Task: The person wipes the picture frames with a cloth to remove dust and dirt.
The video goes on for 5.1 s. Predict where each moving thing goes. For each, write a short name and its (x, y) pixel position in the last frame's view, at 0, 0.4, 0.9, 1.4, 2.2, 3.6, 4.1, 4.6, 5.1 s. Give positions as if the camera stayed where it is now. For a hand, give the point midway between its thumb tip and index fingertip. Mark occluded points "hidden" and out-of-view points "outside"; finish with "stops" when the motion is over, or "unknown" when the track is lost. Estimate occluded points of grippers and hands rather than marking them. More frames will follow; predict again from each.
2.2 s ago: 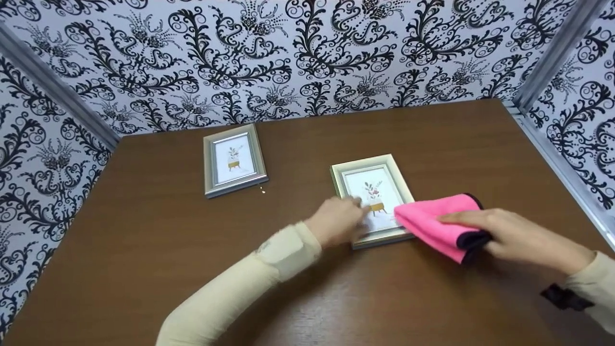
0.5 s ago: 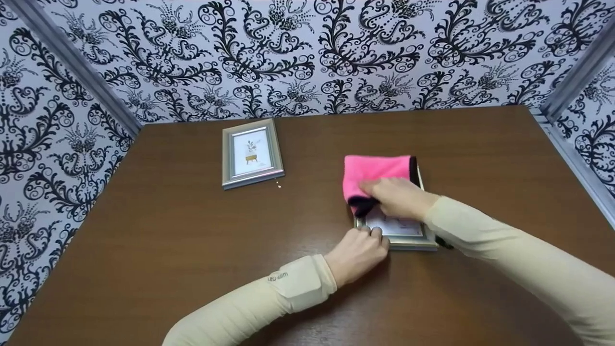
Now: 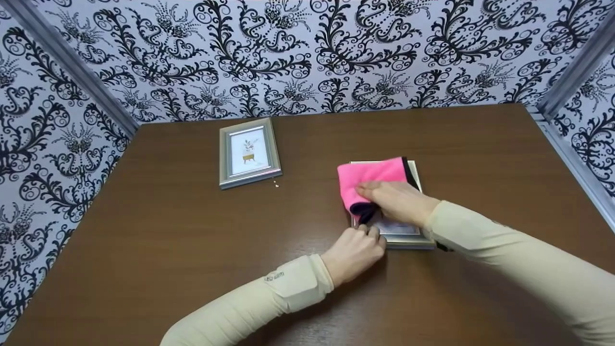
pink cloth with black trim: (373, 185) (370, 163) (356, 158) (350, 181) (361, 162) (369, 181) (396, 197) (398, 223) (375, 244)
left hand: (375, 244) (374, 244) (375, 242) (375, 243) (370, 242) (369, 244) (350, 222) (366, 165) (362, 170)
right hand: (368, 197) (365, 170) (354, 179) (356, 204) (359, 186) (372, 197) (404, 204) (392, 240) (383, 261)

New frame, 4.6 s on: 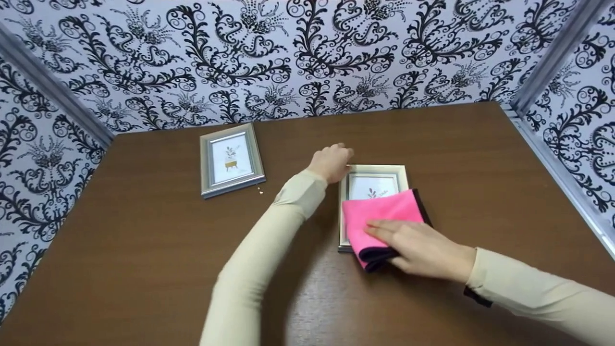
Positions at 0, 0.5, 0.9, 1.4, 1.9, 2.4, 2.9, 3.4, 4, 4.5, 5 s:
pink cloth with black trim: (383, 225) (362, 247) (362, 213) (360, 240) (362, 208) (346, 246) (342, 205) (356, 254) (345, 225) (368, 266) (430, 212)
left hand: (349, 167) (347, 173) (347, 173) (348, 171) (347, 174) (347, 172) (351, 172) (349, 173) (348, 173) (346, 174) (346, 221)
right hand: (379, 242) (370, 263) (360, 230) (365, 255) (355, 226) (342, 264) (333, 227) (346, 279) (342, 246) (375, 278) (450, 219)

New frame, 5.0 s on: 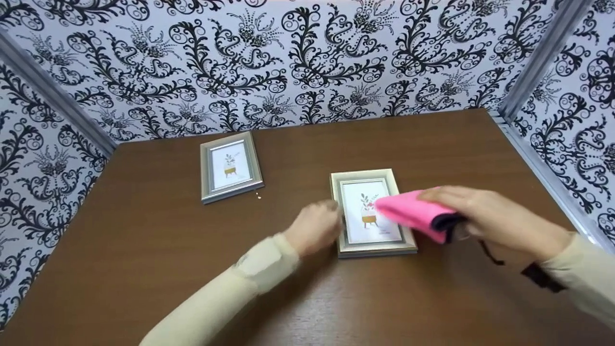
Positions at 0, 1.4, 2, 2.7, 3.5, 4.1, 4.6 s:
pink cloth with black trim: (419, 212) (446, 201) (443, 204) (440, 202) (432, 204) (430, 203) (427, 202)
cream picture frame: (371, 212) (370, 158) (372, 146) stops
silver-grey picture frame: (231, 166) (231, 166) (231, 166) (231, 166) (230, 165) (243, 173) (275, 191)
left hand: (340, 223) (354, 186) (355, 172) (295, 161) (214, 202) (243, 206) (272, 229)
right hand: (437, 219) (468, 199) (466, 203) (459, 200) (453, 203) (452, 203) (445, 198)

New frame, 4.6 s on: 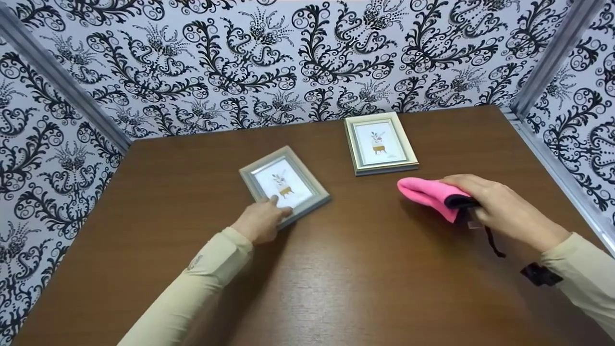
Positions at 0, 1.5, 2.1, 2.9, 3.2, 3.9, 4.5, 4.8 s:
pink cloth with black trim: (435, 197) (384, 191) (343, 192) (357, 190) (386, 186) (324, 193) (362, 188) (379, 190)
cream picture frame: (381, 143) (381, 143) (381, 143) (394, 141) (409, 141) stops
silver-grey picture frame: (284, 186) (363, 242) stops
left hand: (282, 223) (334, 279) stops
right hand: (454, 194) (387, 195) (342, 202) (363, 199) (388, 198) (323, 204) (369, 199) (379, 198)

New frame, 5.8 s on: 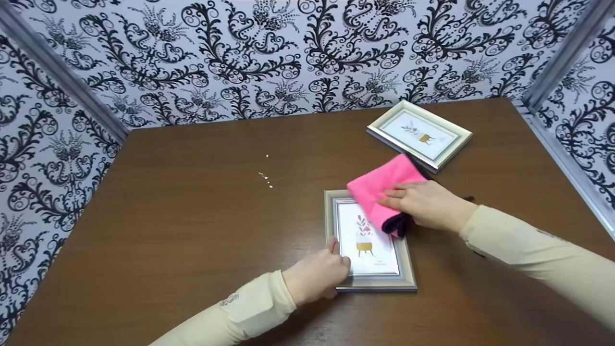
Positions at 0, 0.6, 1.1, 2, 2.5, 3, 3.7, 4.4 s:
pink cloth with black trim: (388, 192) (348, 196) (356, 196) (397, 196) (418, 250) (400, 197) (409, 215) (415, 268)
right hand: (392, 207) (349, 215) (362, 214) (399, 210) (412, 264) (396, 208) (404, 233) (427, 283)

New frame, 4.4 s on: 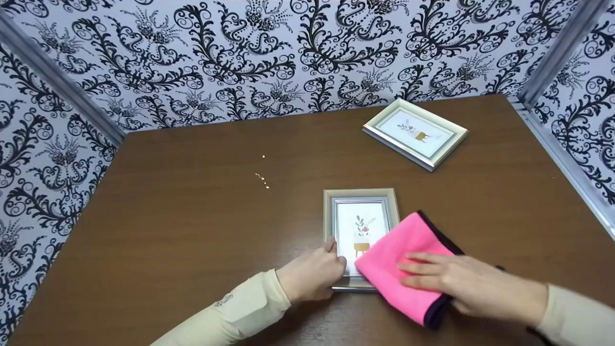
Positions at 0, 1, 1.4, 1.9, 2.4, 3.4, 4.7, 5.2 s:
pink cloth with black trim: (411, 266) (391, 206) (406, 258) (394, 219) (392, 198) (354, 209) (351, 214) (395, 216)
right hand: (424, 281) (401, 225) (418, 274) (406, 235) (383, 216) (359, 229) (358, 234) (387, 236)

